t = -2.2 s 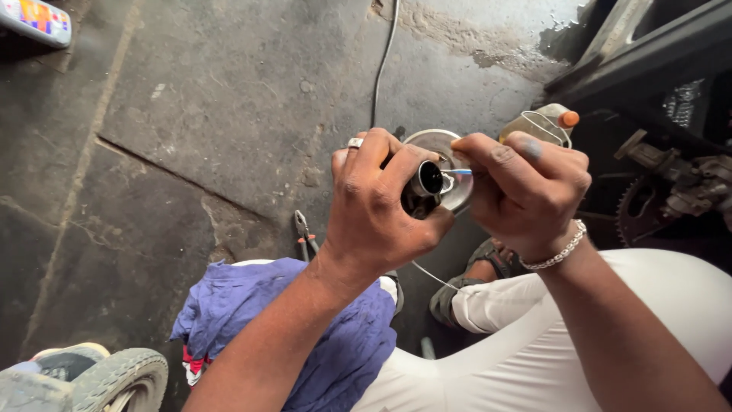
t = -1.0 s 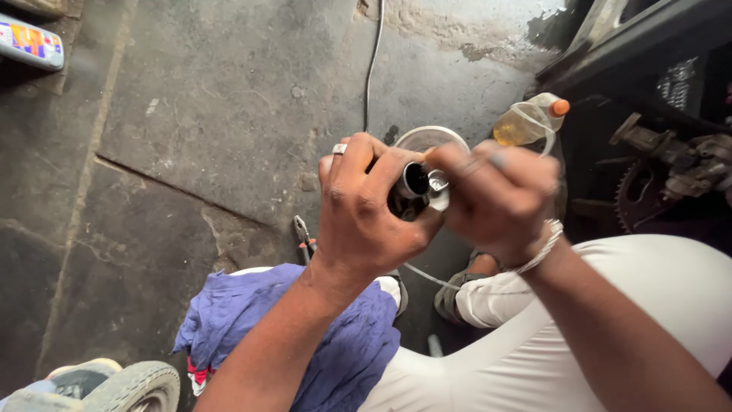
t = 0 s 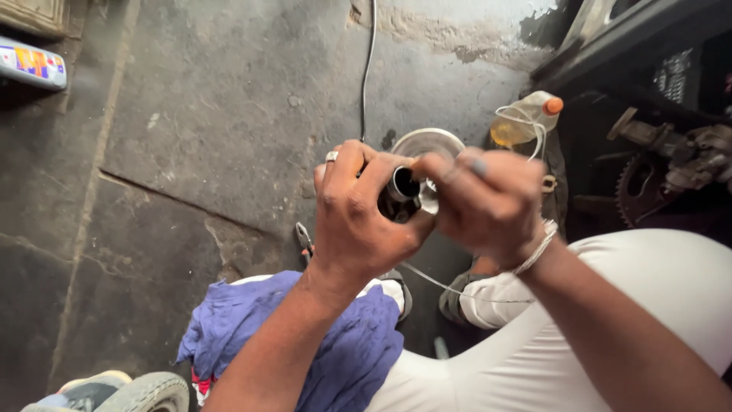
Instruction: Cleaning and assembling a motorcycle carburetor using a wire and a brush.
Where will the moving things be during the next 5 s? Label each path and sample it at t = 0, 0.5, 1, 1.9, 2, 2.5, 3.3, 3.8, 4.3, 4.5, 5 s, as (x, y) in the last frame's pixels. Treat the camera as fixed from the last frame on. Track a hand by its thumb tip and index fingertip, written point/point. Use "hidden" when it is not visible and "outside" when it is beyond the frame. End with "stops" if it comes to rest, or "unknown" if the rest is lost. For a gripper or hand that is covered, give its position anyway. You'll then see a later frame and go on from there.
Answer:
long thin steel wire: (526, 122) (532, 122) (533, 119) (529, 125) (530, 120) (523, 116) (472, 138) (481, 128) (498, 125) (492, 121) (502, 123)
right hand: (429, 168)/(425, 156) (431, 165)/(424, 153) (434, 160)/(429, 155) (432, 165)/(422, 155) (432, 156)/(429, 151) (429, 163)/(422, 157) (441, 150)/(435, 147) (448, 151)/(436, 149) (444, 150)/(432, 148) (442, 157)/(434, 157) (440, 159)/(430, 155)

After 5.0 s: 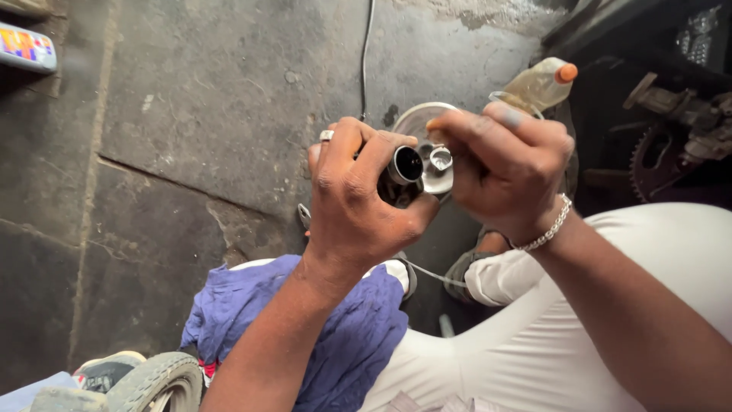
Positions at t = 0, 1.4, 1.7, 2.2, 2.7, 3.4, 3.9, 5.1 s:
long thin steel wire: (510, 98) (522, 110) (532, 101) (522, 112) (518, 114) (527, 93) (527, 96) (535, 106)
left hand: (430, 182)/(411, 152) (424, 183)/(411, 154) (426, 183)/(409, 154) (424, 187)/(410, 155) (423, 186)/(409, 153) (419, 195)/(409, 152) (426, 199)/(418, 155) (423, 205)/(416, 161)
right hand: (443, 140)/(432, 136) (433, 139)/(429, 137) (440, 138)/(432, 136) (439, 139)/(431, 138) (441, 135)/(436, 130) (470, 115)/(470, 112) (454, 126)/(460, 116) (454, 145)/(439, 140)

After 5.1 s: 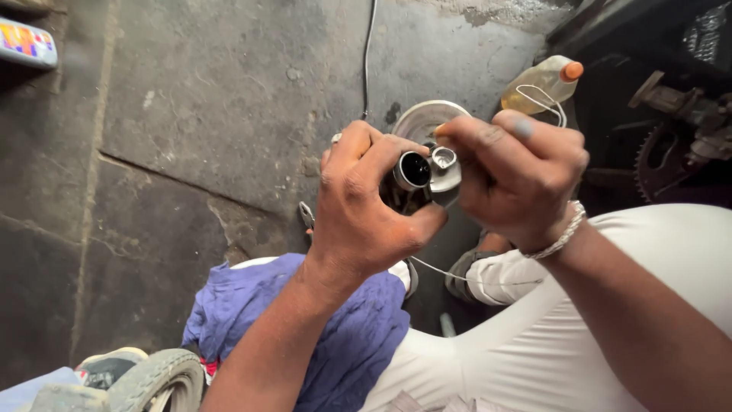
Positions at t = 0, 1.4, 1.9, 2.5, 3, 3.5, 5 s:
long thin steel wire: (542, 103) (550, 101) (549, 106) (534, 103) (531, 105) (453, 307) (514, 114)
left hand: (427, 204)/(420, 160) (417, 186)/(406, 144) (418, 185)/(404, 144) (422, 185)/(404, 148) (427, 181)/(405, 149) (425, 182)/(409, 151) (429, 186)/(413, 153)
right hand: (458, 143)/(443, 138) (471, 121)/(476, 116) (465, 127)/(463, 121) (462, 139)/(451, 138) (454, 137)/(446, 135) (439, 152)/(436, 143) (459, 159)/(435, 146)

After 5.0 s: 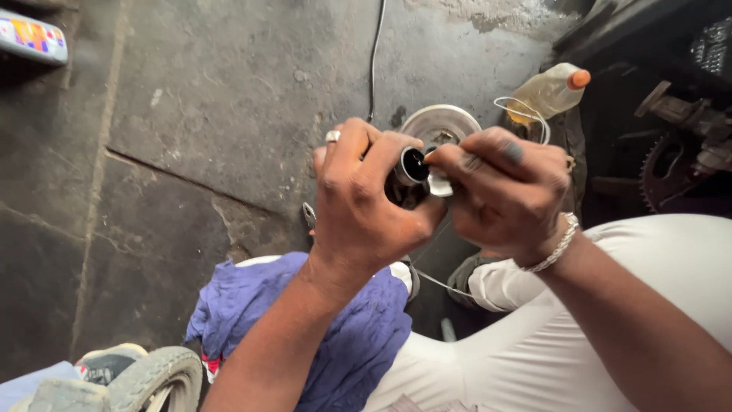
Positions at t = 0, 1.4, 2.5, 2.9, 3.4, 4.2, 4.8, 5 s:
long thin steel wire: (524, 111) (535, 88) (545, 85) (554, 75) (531, 91) (427, 285) (498, 96) (492, 100)
left hand: (434, 183)/(419, 149) (429, 188)/(418, 152) (430, 189)/(419, 148) (430, 185)/(413, 150) (428, 191)/(418, 153) (429, 187)/(412, 156) (441, 181)/(415, 161) (439, 180)/(413, 164)
right hand: (466, 156)/(441, 142) (492, 126)/(483, 123) (495, 137)/(473, 132) (486, 150)/(460, 143) (472, 152)/(449, 140) (464, 146)/(440, 142) (472, 146)/(451, 140) (474, 148)/(451, 140)

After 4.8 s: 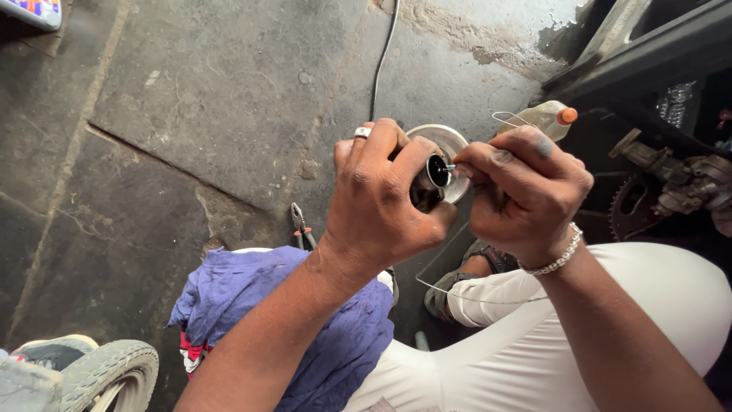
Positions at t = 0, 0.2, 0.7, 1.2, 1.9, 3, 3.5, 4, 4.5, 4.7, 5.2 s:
metal carburetor body: (430, 182) (430, 182) (427, 180) (432, 178) (377, 122) (416, 143) (415, 144) (417, 144) (410, 135) stops
long thin steel wire: (510, 119) (505, 122) (522, 123) (515, 117) (460, 190) (413, 192) (406, 185) (426, 187) (466, 195) (430, 193) (387, 170)
left hand: (450, 190)/(429, 169) (447, 189)/(426, 171) (449, 191)/(430, 168) (443, 195)/(433, 165) (392, 141)/(375, 110) (442, 152)/(414, 125) (441, 152)/(410, 131) (446, 155)/(417, 128) (430, 162)/(409, 124) (428, 158)/(408, 122) (423, 161)/(410, 126)
right hand: (480, 161)/(464, 153) (482, 164)/(465, 153) (483, 162)/(465, 153) (484, 159)/(465, 151) (448, 177)/(449, 182) (442, 123)/(460, 137) (441, 116)/(440, 139) (446, 116)/(454, 136) (439, 118)/(428, 112) (440, 111)/(436, 116) (431, 116)/(439, 112)

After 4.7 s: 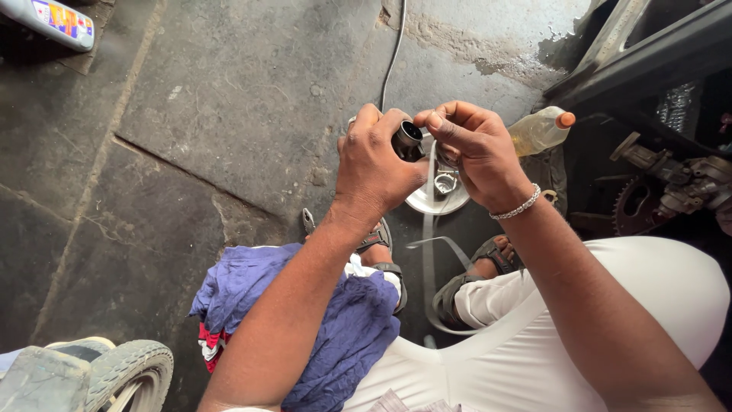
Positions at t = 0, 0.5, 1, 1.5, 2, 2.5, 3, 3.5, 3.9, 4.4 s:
metal carburetor body: (408, 140) (409, 141) (414, 146) (416, 152) (394, 141) (356, 131) (393, 149) (380, 131) (336, 112) (318, 108)
long thin steel wire: (430, 192) (390, 173) (402, 175) (412, 184) (447, 123) (455, 114) (432, 82) (405, 95) (340, 90) (346, 90)
left hand: (427, 162)/(407, 131) (422, 165)/(410, 134) (424, 167)/(412, 137) (430, 172)/(418, 139) (417, 166)/(400, 135) (373, 147)/(362, 119) (401, 160)/(393, 127) (401, 155)/(373, 84) (359, 127)/(324, 80) (344, 120)/(314, 75)
right hand: (435, 119)/(432, 123) (428, 124)/(435, 121) (431, 126)/(444, 123) (438, 130)/(460, 129) (504, 76)/(521, 85) (504, 75)/(510, 73) (488, 76)/(486, 63) (450, 112)/(448, 96) (469, 82)/(460, 80) (403, 144)/(399, 120)

